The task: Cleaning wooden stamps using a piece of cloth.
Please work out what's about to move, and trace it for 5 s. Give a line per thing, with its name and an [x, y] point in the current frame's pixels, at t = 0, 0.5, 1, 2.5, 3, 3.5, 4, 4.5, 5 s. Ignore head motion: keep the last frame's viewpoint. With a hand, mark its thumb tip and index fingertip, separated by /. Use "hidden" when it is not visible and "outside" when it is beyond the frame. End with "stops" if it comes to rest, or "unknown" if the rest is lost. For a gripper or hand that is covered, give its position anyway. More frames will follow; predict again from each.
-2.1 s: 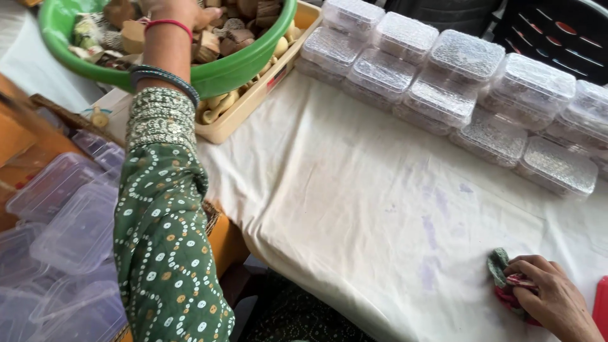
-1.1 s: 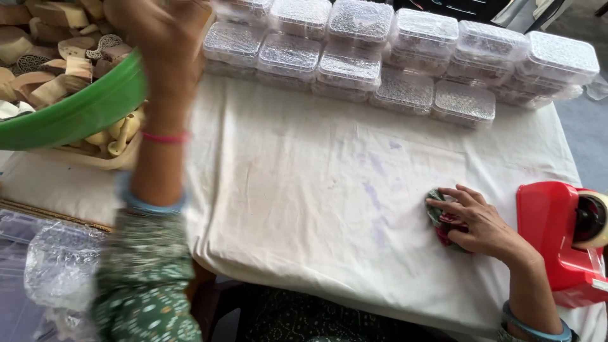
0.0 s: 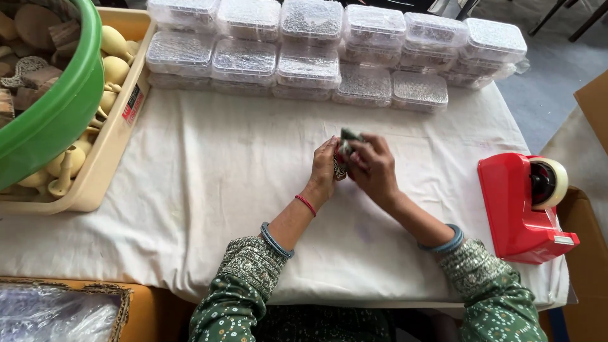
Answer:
carved wooden stamp: [339, 163] [345, 174] [344, 172] [349, 158] [347, 162] [347, 164] [337, 142] [347, 152] [351, 139]
green and red cloth: [350, 150] [358, 155] [354, 158] [363, 158] [368, 157] [367, 161] [375, 162] [370, 155] [368, 154]
left hand: [334, 137]/[346, 143] [342, 144]/[356, 147] [342, 141]/[359, 143] [341, 136]/[357, 145] [345, 137]/[356, 158] [356, 149]/[353, 143] [354, 154]/[337, 133] [360, 157]/[342, 132] [345, 140]/[359, 140]
right hand: [353, 155]/[352, 142] [358, 162]/[362, 148] [359, 166]/[360, 152] [366, 149]/[370, 140] [369, 154]/[371, 144] [364, 150]/[362, 144] [371, 142]/[373, 144] [361, 152]/[364, 141] [366, 151]/[368, 140]

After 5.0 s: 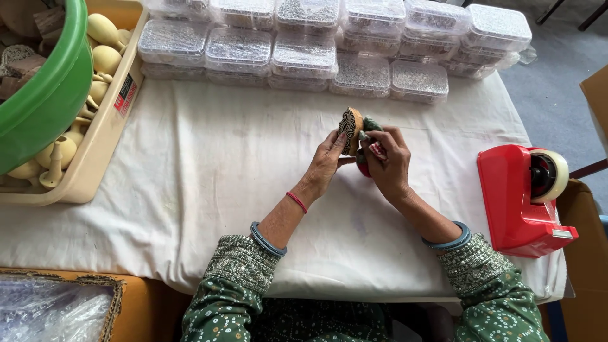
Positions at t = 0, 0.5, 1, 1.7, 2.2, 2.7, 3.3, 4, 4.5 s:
carved wooden stamp: [350, 131] [351, 137] [352, 130] [349, 136] [343, 133] [358, 143] [352, 142] [345, 142] [351, 130]
green and red cloth: [367, 147] [369, 141] [348, 153] [364, 144] [362, 137] [379, 133] [359, 145] [362, 133] [380, 133]
left hand: [344, 133]/[358, 132] [344, 135]/[358, 139] [339, 133]/[352, 137] [349, 136]/[359, 137] [347, 136]/[338, 117] [359, 151]/[355, 130] [351, 152]/[353, 128] [343, 137]/[348, 125] [331, 131]/[341, 131]
right hand: [365, 144]/[367, 132] [368, 147]/[370, 137] [351, 164]/[355, 154] [371, 148]/[365, 135] [353, 156]/[360, 129] [376, 138]/[378, 128] [364, 156]/[360, 138] [364, 149]/[359, 134] [385, 142]/[381, 131]

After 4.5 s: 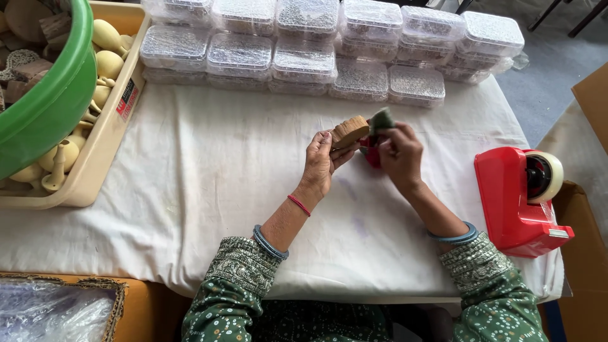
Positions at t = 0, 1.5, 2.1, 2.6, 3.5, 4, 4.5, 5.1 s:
carved wooden stamp: [350, 132] [354, 143] [348, 147] [339, 163] [329, 147] [345, 144] [341, 151] [344, 138]
green and red cloth: [378, 135] [364, 159] [375, 148] [350, 156] [347, 165] [388, 134] [356, 149] [360, 173]
left hand: [329, 133]/[339, 133] [339, 135]/[336, 133] [336, 137]/[339, 124] [333, 133]/[353, 149] [317, 128]/[330, 136] [353, 154]/[339, 138] [349, 155]/[346, 141] [351, 144]/[346, 129]
right hand: [383, 144]/[378, 133] [367, 146]/[363, 137] [381, 138]/[382, 135] [351, 170]/[348, 147] [349, 172]/[345, 153] [388, 135]/[387, 124] [362, 165]/[357, 148] [359, 163]/[353, 151]

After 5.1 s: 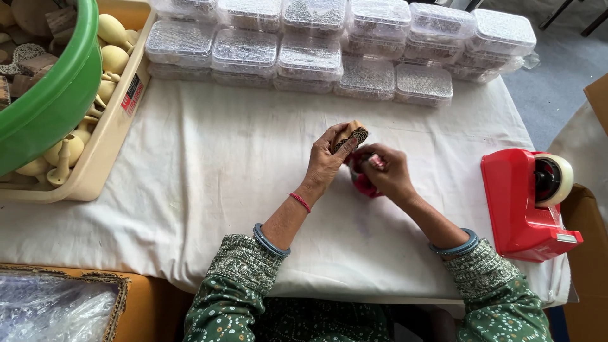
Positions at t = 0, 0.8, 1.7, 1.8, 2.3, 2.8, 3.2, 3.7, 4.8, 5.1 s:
carved wooden stamp: [350, 137] [355, 141] [355, 140] [354, 139] [360, 140] [364, 134] [351, 144] [356, 140] [363, 142] [364, 140]
green and red cloth: [366, 173] [370, 148] [368, 149] [369, 149] [388, 142] [355, 153] [365, 146] [380, 142] [382, 150] [380, 157]
left hand: [357, 143]/[352, 128] [360, 150]/[344, 119] [358, 152]/[353, 112] [360, 149]/[352, 114] [362, 154]/[358, 125] [356, 149]/[355, 131] [362, 151]/[358, 134] [355, 138]/[356, 137] [363, 150]/[355, 134] [363, 150]/[354, 131]
right hand: [365, 162]/[359, 150] [372, 162]/[367, 142] [362, 163]/[362, 129] [364, 162]/[365, 129] [385, 142]/[387, 124] [355, 172]/[351, 150] [369, 160]/[367, 140] [379, 143]/[381, 125] [389, 134]/[386, 125] [375, 145]/[375, 135]

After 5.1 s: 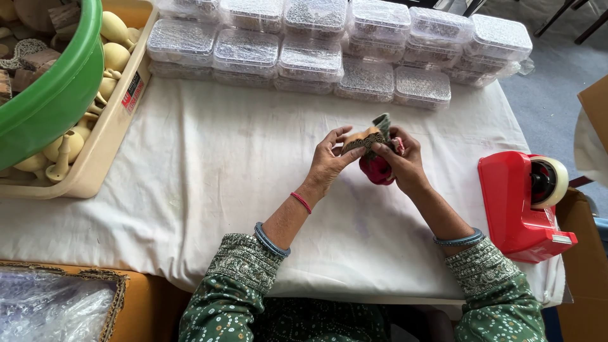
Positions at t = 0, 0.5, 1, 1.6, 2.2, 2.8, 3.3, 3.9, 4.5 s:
carved wooden stamp: [363, 141] [347, 135] [344, 133] [351, 149] [350, 144] [333, 133] [361, 144] [352, 140] [343, 136]
green and red cloth: [379, 158] [374, 155] [353, 156] [376, 146] [365, 160] [356, 171] [350, 159] [359, 159] [369, 159]
left hand: [362, 150]/[353, 132] [347, 134]/[351, 128] [338, 131]/[352, 137] [347, 132]/[354, 149] [362, 146]/[345, 155] [347, 140]/[331, 126] [355, 159]/[347, 145] [353, 154]/[356, 141] [344, 135]/[343, 126]
right hand: [374, 146]/[375, 136] [373, 153]/[376, 141] [358, 166]/[354, 147] [379, 147]/[379, 139] [364, 151]/[365, 136] [351, 171]/[355, 162] [359, 172]/[357, 155] [366, 166]/[362, 152] [366, 153]/[366, 141]

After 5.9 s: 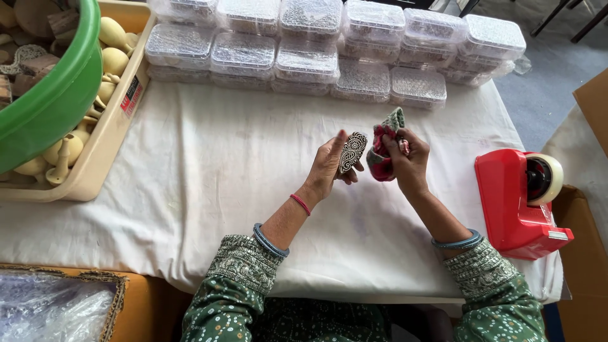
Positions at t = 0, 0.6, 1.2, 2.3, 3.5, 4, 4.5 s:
carved wooden stamp: [352, 152] [336, 144] [351, 152] [344, 147] [355, 146] [359, 148] [351, 140]
green and red cloth: [386, 146] [350, 170] [368, 157] [360, 165] [376, 141] [379, 142] [370, 153]
left hand: [343, 132]/[359, 145] [325, 128]/[343, 137] [344, 132]/[352, 149] [340, 135]/[341, 130] [345, 138]/[360, 145] [348, 140]/[361, 146] [336, 133]/[355, 138]
right hand: [381, 142]/[383, 139] [351, 175]/[350, 163] [366, 151]/[366, 142] [344, 175]/[360, 153] [378, 148]/[381, 142] [375, 156]/[374, 142] [370, 159]/[369, 147]

